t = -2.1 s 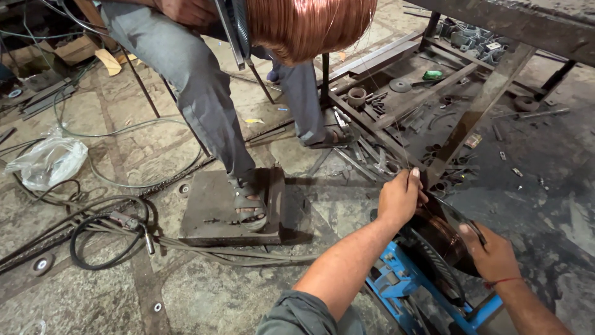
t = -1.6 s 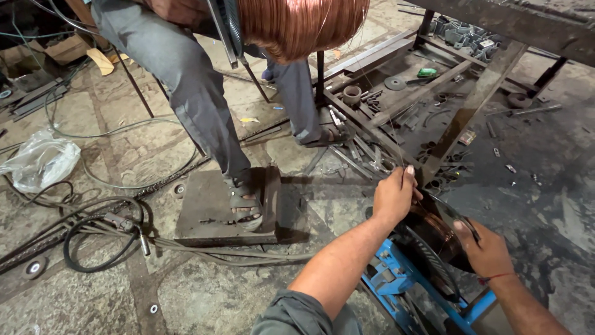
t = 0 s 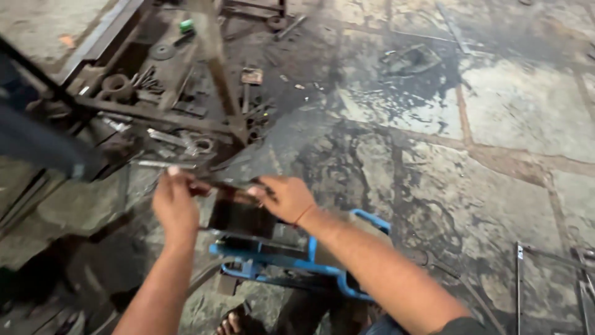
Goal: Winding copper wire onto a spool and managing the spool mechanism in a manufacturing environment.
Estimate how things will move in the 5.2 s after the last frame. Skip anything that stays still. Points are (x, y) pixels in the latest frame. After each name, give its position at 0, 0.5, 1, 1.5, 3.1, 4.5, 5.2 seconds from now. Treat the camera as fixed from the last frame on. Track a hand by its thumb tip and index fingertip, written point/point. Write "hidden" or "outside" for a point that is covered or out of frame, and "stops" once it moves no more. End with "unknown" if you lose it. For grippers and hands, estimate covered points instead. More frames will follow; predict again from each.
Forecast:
copper wire strand: hidden (164, 174) (167, 170) (170, 166) hidden (142, 170) (133, 165)
left hand: (175, 171)/(190, 179) (175, 172)/(192, 180) (175, 172)/(190, 182) (180, 173)/(194, 180) (206, 193)/(205, 194) (159, 176)/(175, 180) (157, 179)/(164, 174)
right hand: (253, 192)/(257, 183) (258, 197)/(265, 190) (252, 193)/(259, 184) (259, 193)/(265, 182) (285, 217)/(292, 213) (248, 194)/(255, 184) (247, 192)/(255, 181)

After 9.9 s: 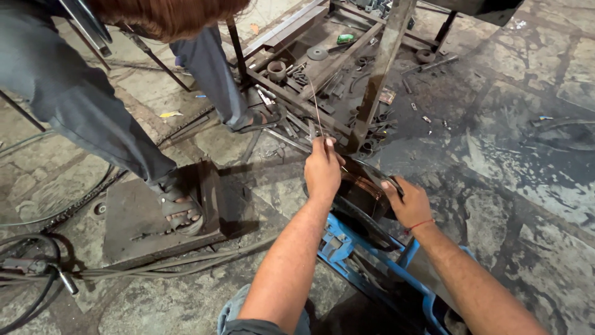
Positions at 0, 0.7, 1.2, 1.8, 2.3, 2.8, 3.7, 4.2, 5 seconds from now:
copper wire strand: (320, 124) (320, 125) (325, 132) (321, 128) (312, 135) (317, 129) (315, 131) (318, 139) (325, 135)
left hand: (329, 141)/(332, 143) (329, 141)/(332, 143) (333, 139)/(336, 146) (332, 141)/(338, 147) (325, 146)/(331, 151) (325, 143)/(331, 147) (321, 137)/(333, 156) (326, 143)/(337, 158) (333, 140)/(342, 157)
right hand: (384, 183)/(389, 181) (384, 184)/(390, 180) (384, 185)/(390, 180) (385, 186)/(391, 181) (393, 208)/(413, 228) (358, 161)/(367, 150) (362, 165)/(369, 152) (372, 182)/(373, 189) (378, 185)/(383, 187)

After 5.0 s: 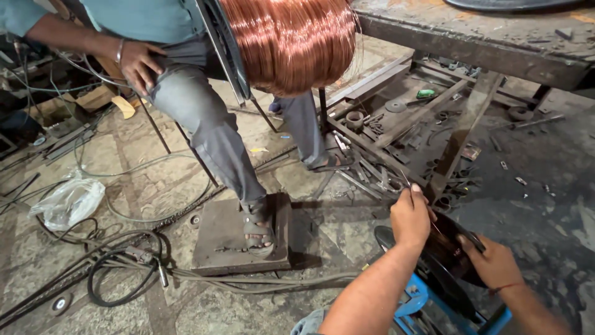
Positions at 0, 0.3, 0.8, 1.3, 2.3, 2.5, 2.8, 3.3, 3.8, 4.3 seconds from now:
black plastic spool: (441, 261) (443, 259) (439, 258) (440, 258) (437, 255) stops
copper wire strand: (406, 180) (406, 179) (404, 180) (404, 180) (402, 178) (401, 178) (400, 176) stops
left hand: (415, 185)/(424, 203) (414, 187)/(420, 192) (413, 188)/(418, 192) (413, 187)/(418, 194) (412, 184)/(417, 191) (410, 184)/(416, 191) (410, 183)/(415, 185) (419, 193)/(419, 186) (421, 191)/(421, 188) (417, 190)/(416, 188)

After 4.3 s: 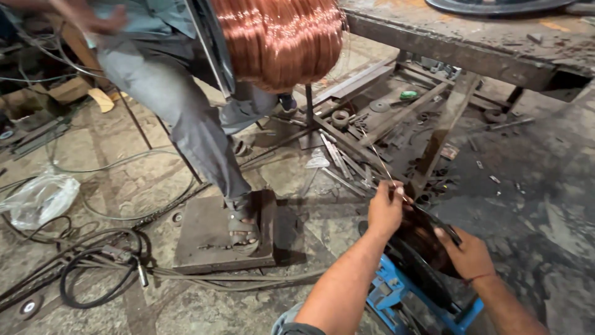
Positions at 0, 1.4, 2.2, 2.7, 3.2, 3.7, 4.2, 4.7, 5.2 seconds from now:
black plastic spool: (418, 249) (416, 245) (419, 247) (417, 246) (415, 242) (413, 238) (415, 242) (423, 250) (423, 244)
copper wire strand: (386, 170) (383, 167) (384, 168) (382, 167) (384, 168) (379, 154) (385, 172) stops
left hand: (401, 188)/(399, 186) (396, 186)/(395, 184) (397, 186)/(396, 184) (396, 186)/(395, 184) (396, 183)/(397, 183) (382, 163)/(373, 150) (400, 187)/(402, 186) (400, 192)/(401, 186) (402, 195)/(405, 188)
right hand: (438, 231)/(443, 231) (434, 228)/(438, 226) (436, 227)/(444, 227) (435, 229)/(443, 226) (433, 227)/(439, 226) (436, 228)/(441, 227) (435, 229)/(442, 227) (442, 231)/(458, 227) (442, 229)/(450, 236)

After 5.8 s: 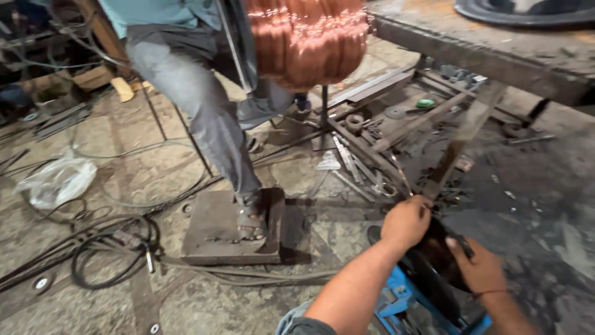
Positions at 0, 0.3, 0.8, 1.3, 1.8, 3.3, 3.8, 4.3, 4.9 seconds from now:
right hand: (450, 242)/(459, 238) (452, 242)/(459, 241) (454, 242)/(459, 241) (450, 239)/(458, 247) (452, 240)/(458, 239) (453, 240)/(459, 241) (451, 238)/(457, 235) (553, 259)/(452, 172) (415, 245)/(444, 210)

